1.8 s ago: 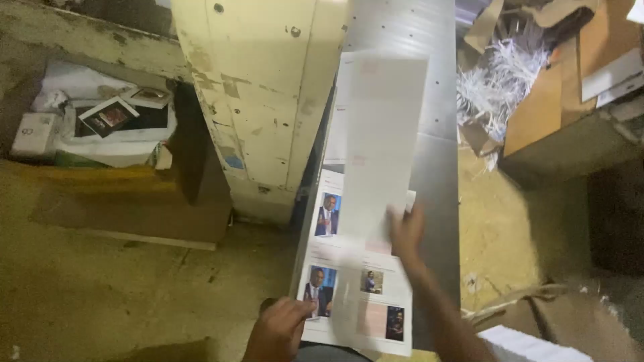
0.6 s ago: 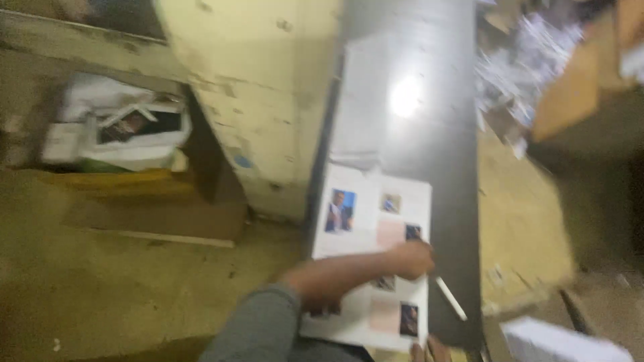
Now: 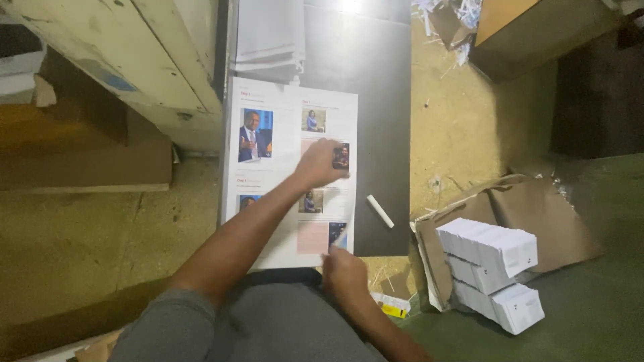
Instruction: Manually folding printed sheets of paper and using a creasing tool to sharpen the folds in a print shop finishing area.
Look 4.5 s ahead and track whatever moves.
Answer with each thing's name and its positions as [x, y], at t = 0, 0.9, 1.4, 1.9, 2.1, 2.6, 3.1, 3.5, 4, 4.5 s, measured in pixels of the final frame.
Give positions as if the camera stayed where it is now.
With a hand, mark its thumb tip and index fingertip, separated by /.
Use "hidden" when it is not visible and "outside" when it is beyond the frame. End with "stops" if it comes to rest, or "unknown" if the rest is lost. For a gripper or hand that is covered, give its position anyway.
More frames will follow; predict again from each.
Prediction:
white creasing stick: [380, 211] [380, 211] [380, 211] [380, 211] [380, 211] [380, 211] [380, 211] [365, 201] [302, 219] [304, 78]
set of printed sheets: [292, 173] [322, 184] [312, 181] [292, 185] [296, 188] [256, 180] [256, 170] [248, 167] [253, 163] [259, 173]
left hand: [347, 175]/[341, 162] [348, 158]/[336, 129] [351, 168]/[340, 134] [332, 174]/[335, 147] [304, 175]/[307, 145] [259, 199]/[266, 166] [256, 241]/[260, 175] [247, 229]/[255, 175] [255, 200]/[259, 176] [254, 200]/[257, 174]
right hand: [325, 259]/[326, 268] [324, 267]/[328, 268] [324, 267]/[330, 269] [344, 235]/[351, 236] [325, 199]/[318, 178] [272, 183]/[269, 157] [335, 179]/[335, 160] [359, 214]/[353, 205] [287, 220]/[280, 211] [308, 83]/[302, 79]

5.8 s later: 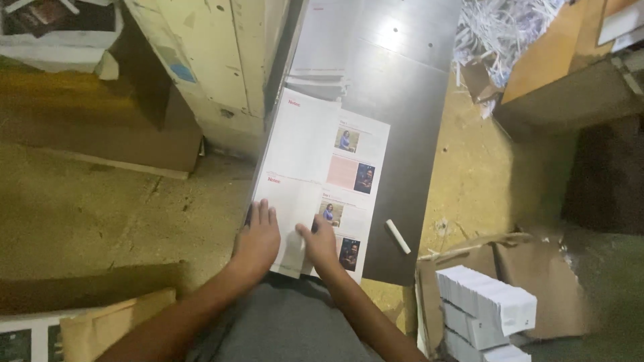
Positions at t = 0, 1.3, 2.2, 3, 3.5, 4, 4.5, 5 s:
set of printed sheets: [296, 183] [331, 49] stops
set of printed sheets: [350, 196] [350, 196] [317, 184] [315, 181] [310, 181] [312, 183] [309, 186] [301, 182]
left hand: [267, 235]/[271, 212] [340, 252]/[341, 250] [372, 203]/[377, 203] [375, 190]/[363, 160] [353, 180]/[366, 154] [367, 187]/[363, 158] [355, 190]/[363, 169] [297, 185]/[301, 163]
right hand: [296, 225]/[309, 218] [371, 251]/[377, 253] [353, 277]/[353, 298] [332, 276]/[331, 280] [332, 277]/[333, 280] [330, 280]/[336, 283] [362, 227]/[361, 221] [308, 186]/[311, 162]

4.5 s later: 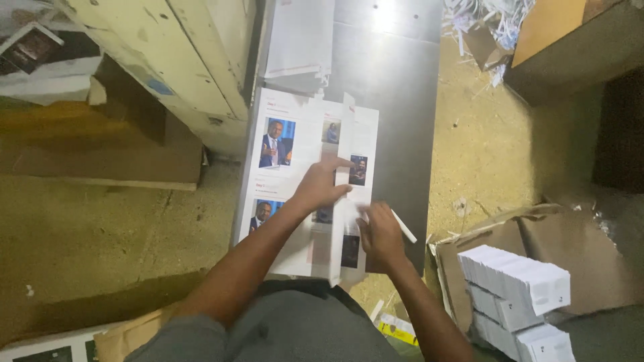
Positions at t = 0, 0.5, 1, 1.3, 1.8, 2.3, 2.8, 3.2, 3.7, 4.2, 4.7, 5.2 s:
white creasing stick: [404, 226] [404, 226] [404, 226] [393, 214] [373, 177] [352, 138] [330, 97] [302, 273] [397, 216] [406, 220] stops
set of printed sheets: [302, 186] [291, 182] [287, 185] [280, 186] [283, 183] [283, 185] [286, 184] [283, 183] [285, 182] [288, 174] [301, 6] [302, 33]
left hand: [347, 184]/[353, 161] [286, 187]/[287, 164] [280, 218]/[285, 174] [273, 243]/[280, 172] [267, 243]/[283, 174] [275, 202]/[285, 177] [275, 200]/[283, 174] [271, 213]/[282, 176] [270, 216]/[276, 190] [271, 254]/[278, 231] [248, 274]/[260, 252] [327, 234]/[331, 232]
right hand: [359, 222]/[358, 216] [297, 187]/[296, 162] [316, 185]/[315, 164] [394, 224]/[394, 205] [304, 242]/[314, 248] [307, 224]/[306, 213] [331, 99]/[325, 98] [302, 266]/[300, 266] [387, 219]/[393, 210] [312, 212]/[316, 208] [343, 29]/[339, 16] [378, 210]/[387, 210]

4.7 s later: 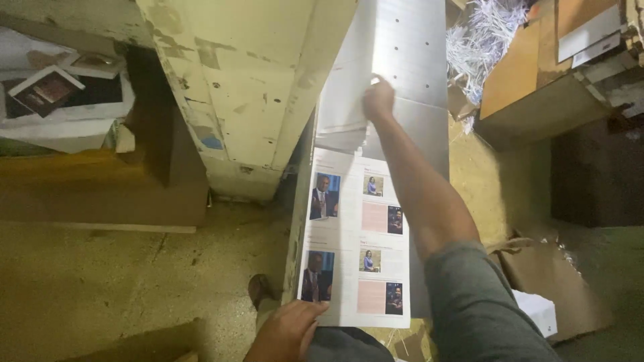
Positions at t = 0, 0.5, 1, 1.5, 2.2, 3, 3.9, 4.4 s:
set of printed sheets: [344, 75] [345, 93] stops
set of printed sheets: [357, 239] [357, 239] [350, 231] [352, 231] [350, 233] [348, 231] [342, 233] [330, 234]
left hand: [314, 328]/[328, 305] [377, 282]/[379, 280] [396, 234]/[399, 240] [414, 230]/[397, 198] [414, 227]/[400, 200] [417, 228]/[402, 197] [344, 229]/[352, 205] [342, 279]/[341, 221]
right hand: [374, 94]/[370, 83] [413, 255]/[418, 255] [407, 319]/[410, 317] [388, 315]/[391, 329] [384, 326]/[389, 330] [386, 327]/[394, 332] [376, 241]/[373, 216] [343, 234]/[339, 213]

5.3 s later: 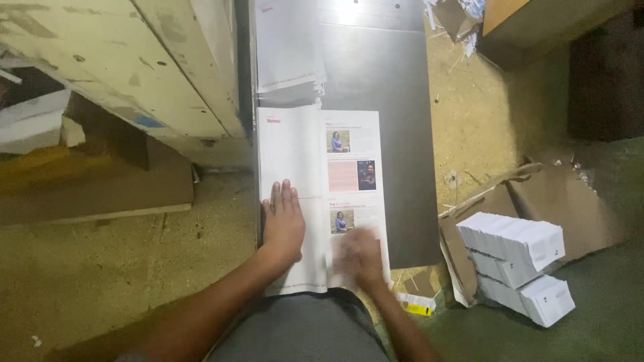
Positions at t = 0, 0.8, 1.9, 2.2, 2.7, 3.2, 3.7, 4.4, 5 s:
white creasing stick: hidden [321, 131] [405, 210] [416, 215] stops
set of printed sheets: [294, 198] [301, 201] [303, 202] [302, 203] [340, 97] [295, 40] stops
set of printed sheets: [354, 196] [354, 196] [354, 196] [354, 196] [354, 196] [354, 196] [319, 200] stops
left hand: [294, 259]/[293, 192] [291, 232]/[295, 195] [289, 239]/[289, 201] [282, 246]/[285, 215] [288, 286]/[290, 263] [277, 288]/[286, 268] [380, 184]/[377, 190] [392, 190]/[373, 156] [390, 186]/[368, 159]
right hand: [343, 248]/[344, 249] [318, 123]/[321, 130] [408, 217]/[412, 203] [323, 230]/[331, 223] [347, 95]/[365, 75] [363, 84]/[368, 91] [385, 278]/[390, 268] [368, 276]/[369, 288] [362, 287]/[373, 287]

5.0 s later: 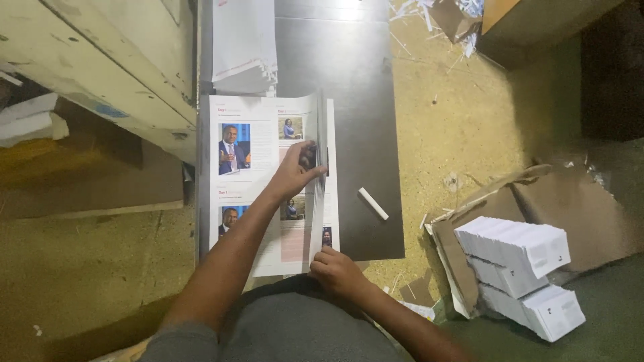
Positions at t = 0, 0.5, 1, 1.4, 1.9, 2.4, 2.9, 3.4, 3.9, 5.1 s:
white creasing stick: [373, 203] [373, 203] [373, 203] [373, 203] [373, 203] [373, 203] [371, 203] [368, 201] [366, 204] [288, 236]
set of printed sheets: [270, 183] [265, 184] [268, 186] [267, 186] [282, 187] [258, 187] [249, 185] stops
left hand: [326, 166]/[313, 143] [313, 163]/[316, 137] [321, 171]/[314, 139] [311, 170]/[318, 137] [278, 181]/[283, 156] [247, 212]/[246, 174] [242, 246]/[242, 182] stops
right hand: [308, 273]/[319, 274] [308, 275]/[316, 277] [308, 275]/[316, 278] [309, 275]/[320, 279] [300, 194]/[293, 176] [252, 191]/[246, 168] [371, 211]/[373, 196] [374, 209]/[371, 199] [371, 216]/[372, 210] [298, 242]/[297, 235]

